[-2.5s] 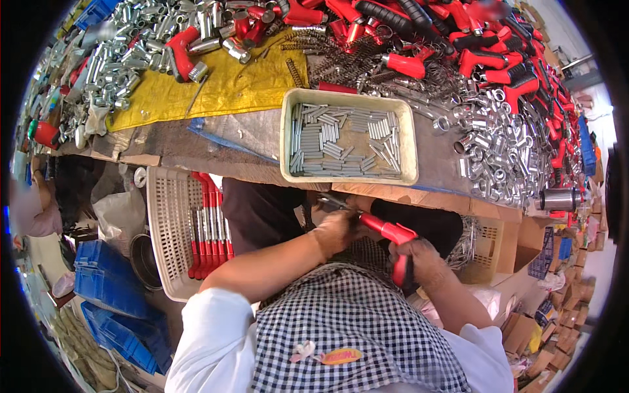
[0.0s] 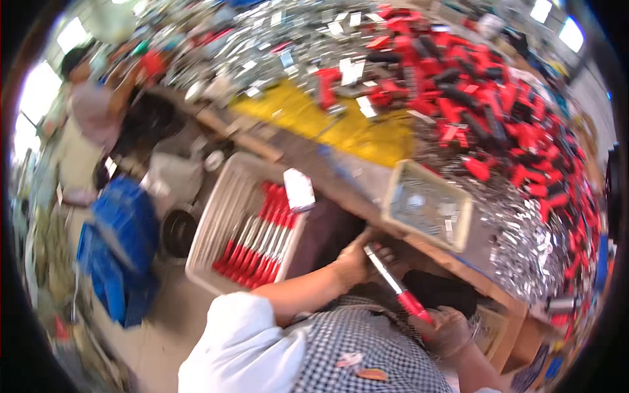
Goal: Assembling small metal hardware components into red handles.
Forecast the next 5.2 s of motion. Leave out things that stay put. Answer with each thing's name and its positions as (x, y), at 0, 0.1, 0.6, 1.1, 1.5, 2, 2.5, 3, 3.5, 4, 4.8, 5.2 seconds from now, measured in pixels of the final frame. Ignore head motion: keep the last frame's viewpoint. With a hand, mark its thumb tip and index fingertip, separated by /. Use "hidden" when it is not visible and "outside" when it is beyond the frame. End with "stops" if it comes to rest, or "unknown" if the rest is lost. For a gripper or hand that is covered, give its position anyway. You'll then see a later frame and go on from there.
assembled red-handled tool with steel barrel: (405, 298) (403, 293) (281, 248) (246, 221) (255, 215) (263, 216) (250, 210) (263, 213) hidden hidden hidden hidden
slim steel rod: hidden hidden hidden hidden hidden hidden hidden hidden hidden (463, 204) (474, 223) (457, 212)
slotted steel inner tube: hidden hidden hidden hidden hidden hidden hidden hidden hidden hidden (336, 71) (436, 156)
left hand: (370, 232)/(377, 244) (369, 233)/(376, 245) (246, 228)/(243, 219) (250, 256)/(245, 253) (250, 242)/(245, 242) (256, 243)/(253, 238) (261, 218)/(259, 212) (322, 216)/(325, 215) (410, 232)/(418, 229) (363, 158)/(363, 155) (335, 93)/(335, 85) (433, 150)/(431, 136)
right hand: (421, 328)/(409, 315) (423, 318)/(418, 294) (331, 256)/(316, 257) (304, 248)/(291, 254) (360, 272)/(354, 273) (392, 291)/(394, 286) (361, 289)/(355, 286) (352, 278)/(349, 273) (449, 252)/(451, 244) (479, 216)/(480, 209) (466, 227)/(468, 221) (463, 228)/(463, 214)

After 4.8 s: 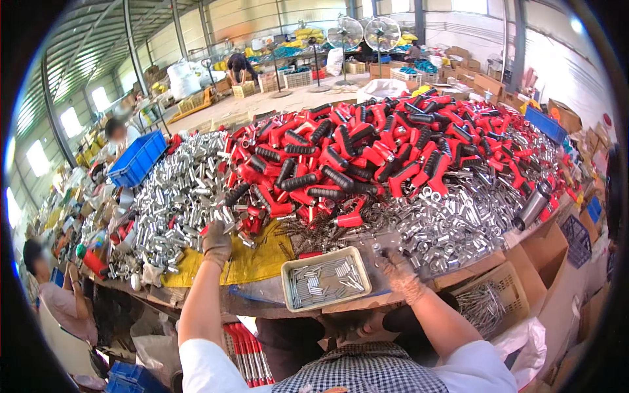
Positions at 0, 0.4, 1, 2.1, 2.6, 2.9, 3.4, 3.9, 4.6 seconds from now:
slim steel rod: (381, 253) (350, 263) (409, 267) hidden hidden hidden hidden hidden hidden
slotted steel inner tube: (218, 216) (294, 247) (409, 267) (395, 261) (378, 259) (357, 230) (328, 233) (337, 231) (368, 263)
small dark coil spring: hidden hidden hidden (320, 214) (307, 239) (332, 245) (320, 271) (327, 253) hidden
left hand: (227, 234)/(224, 227) (286, 247)/(282, 237) (367, 309)/(365, 280) (319, 206)/(321, 219) (312, 239)/(311, 235) (322, 251)/(327, 239) (320, 263)/(319, 262) (324, 261)/(329, 251) (325, 281)/(323, 267)
right hand: (376, 262)/(376, 256) (362, 270)/(359, 259) (406, 279)/(388, 252) (404, 281)/(402, 262) (389, 273)/(383, 262) (356, 249)/(346, 242) (329, 245)/(318, 240) (335, 248)/(326, 240) (383, 271)/(376, 254)

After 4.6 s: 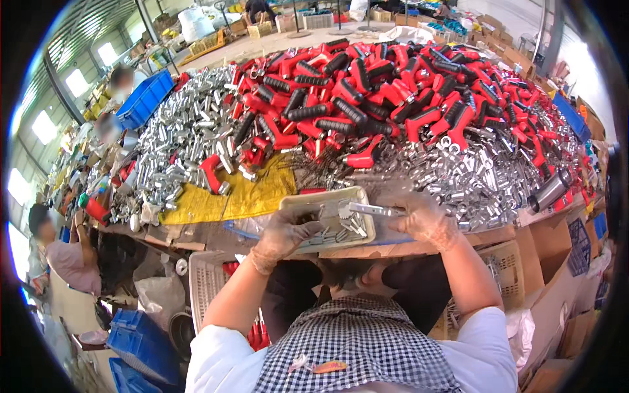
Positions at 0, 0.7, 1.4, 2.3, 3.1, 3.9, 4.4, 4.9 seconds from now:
slotted steel inner tube: (374, 210) (350, 260) (365, 215) (368, 219) (363, 229) hidden hidden hidden
steel outer barrel: hidden hidden hidden (476, 155) (319, 211) (334, 281) (363, 263) (361, 264)
small steel pin: hidden hidden hidden hidden hidden hidden (322, 221) (344, 258)
left hand: (324, 225)/(323, 209) (351, 275)/(354, 258) (389, 185)/(387, 170) (469, 160)/(469, 156) (302, 188)/(301, 187) (329, 258)/(330, 269) (329, 218)/(319, 204) (353, 265)/(350, 259)
right hand: (388, 222)/(383, 202) (359, 267)/(344, 233) (368, 227)/(370, 212) (362, 225)/(362, 207) (373, 238)/(373, 224) (334, 298)/(333, 269) (367, 280)/(375, 255) (362, 279)/(368, 253)

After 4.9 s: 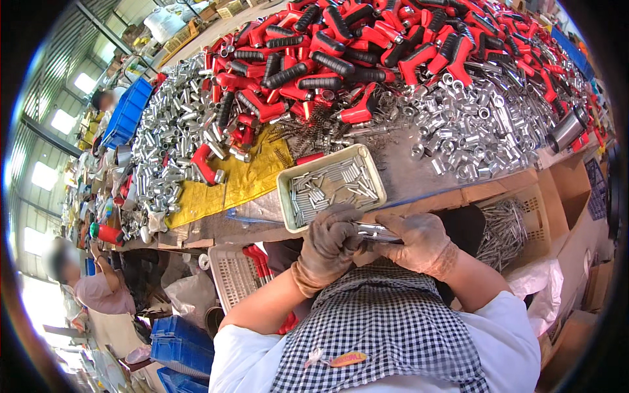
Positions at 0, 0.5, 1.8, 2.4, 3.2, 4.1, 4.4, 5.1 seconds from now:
steel outer barrel: (374, 233) (368, 253) (360, 253) (389, 212) (365, 234) (361, 233) (364, 241) (306, 273)
red cylindrical sleeve: (310, 158) (310, 158) (310, 158) (310, 158) (294, 198) (313, 193) (337, 211) (293, 229)
left hand: (365, 236)/(360, 230) (370, 264)/(366, 240) (353, 268)/(357, 235) (301, 145)/(283, 141) (280, 196)/(264, 141) (310, 203)/(317, 169) (341, 235)/(349, 199) (288, 244)/(312, 240)
right hand: (377, 249)/(380, 219) (378, 262)/(371, 230) (386, 267)/(371, 231) (403, 247)/(399, 217) (399, 271)/(370, 239) (388, 259)/(367, 245) (373, 257)/(352, 244) (283, 160)/(287, 147)

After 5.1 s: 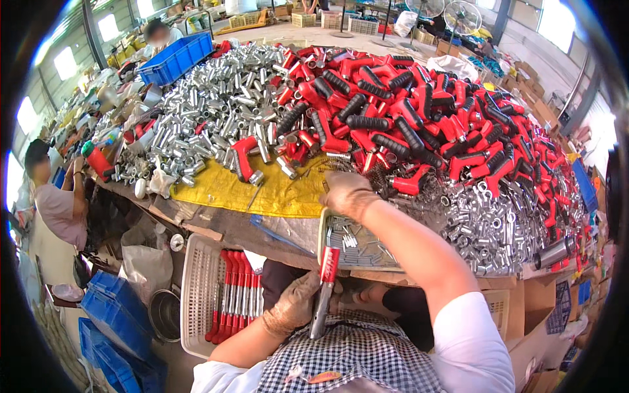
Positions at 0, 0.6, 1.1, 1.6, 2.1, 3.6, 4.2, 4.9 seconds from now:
steel outer barrel: (322, 307) (306, 290) (307, 280) (308, 271) (287, 269) (306, 319) (307, 276) (314, 303)
red cylindrical sleeve: (330, 264) (328, 280) (325, 274) (329, 263) (337, 266) (355, 318) (359, 296) (350, 306)
long dark coil spring: (327, 187) (341, 274) (340, 266) hidden hidden hidden hidden hidden
red pistol handle with black grip: (408, 135) (408, 135) (408, 135) (401, 127) (444, 208) (410, 292) (395, 319) (385, 312)
left hand: (319, 276)/(336, 279) (330, 290)/(331, 275) (337, 289)/(336, 275) (332, 272)/(325, 264) (334, 275)/(326, 265) (341, 337)/(329, 326) (337, 296)/(332, 286) (335, 308)/(330, 298)
right hand: (327, 193)/(333, 184) (347, 275)/(335, 269) (353, 274)/(334, 244) (393, 142)/(410, 113) (450, 208)/(434, 205) (395, 316)/(387, 309) (385, 329)/(374, 316) (381, 318)/(375, 310)

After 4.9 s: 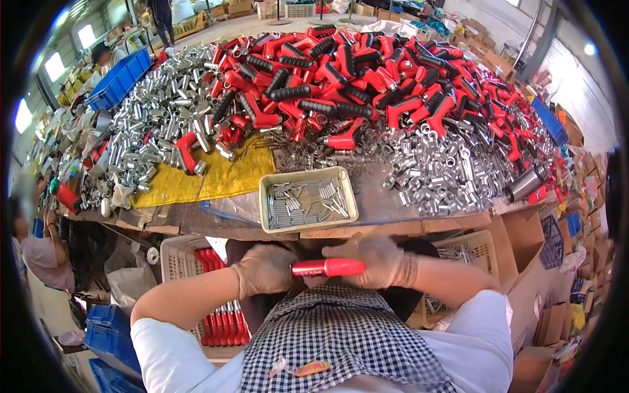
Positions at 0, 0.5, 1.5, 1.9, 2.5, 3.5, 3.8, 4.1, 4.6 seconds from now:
steel outer barrel: (270, 270) (234, 198) (249, 274) (249, 267) (267, 278) (301, 275) (293, 259) (320, 274) (328, 274)
red cylindrical sleeve: (309, 268) (277, 228) hidden hidden hidden hidden hidden hidden hidden
red pistol handle with black grip: (345, 267) (299, 261) (202, 287) hidden hidden hidden hidden hidden hidden
short steel end cap: hidden hidden hidden hidden hidden (327, 154) (316, 189) (323, 266) (334, 267)
left hand: (294, 273)/(289, 265) (222, 194)/(230, 191) (243, 288)/(273, 280) (237, 276)/(270, 273) (260, 291)/(285, 281) (301, 277)/(319, 276) (298, 261)/(305, 249) (330, 276)/(340, 255) (342, 282)/(349, 269)
right hand: (340, 274)/(333, 267) (312, 268)/(296, 226) (237, 172)/(243, 166) (326, 154)/(328, 156) (334, 170)/(326, 160) (327, 160)/(331, 156) (320, 191)/(315, 181) (328, 271)/(317, 257) (344, 272)/(330, 252)

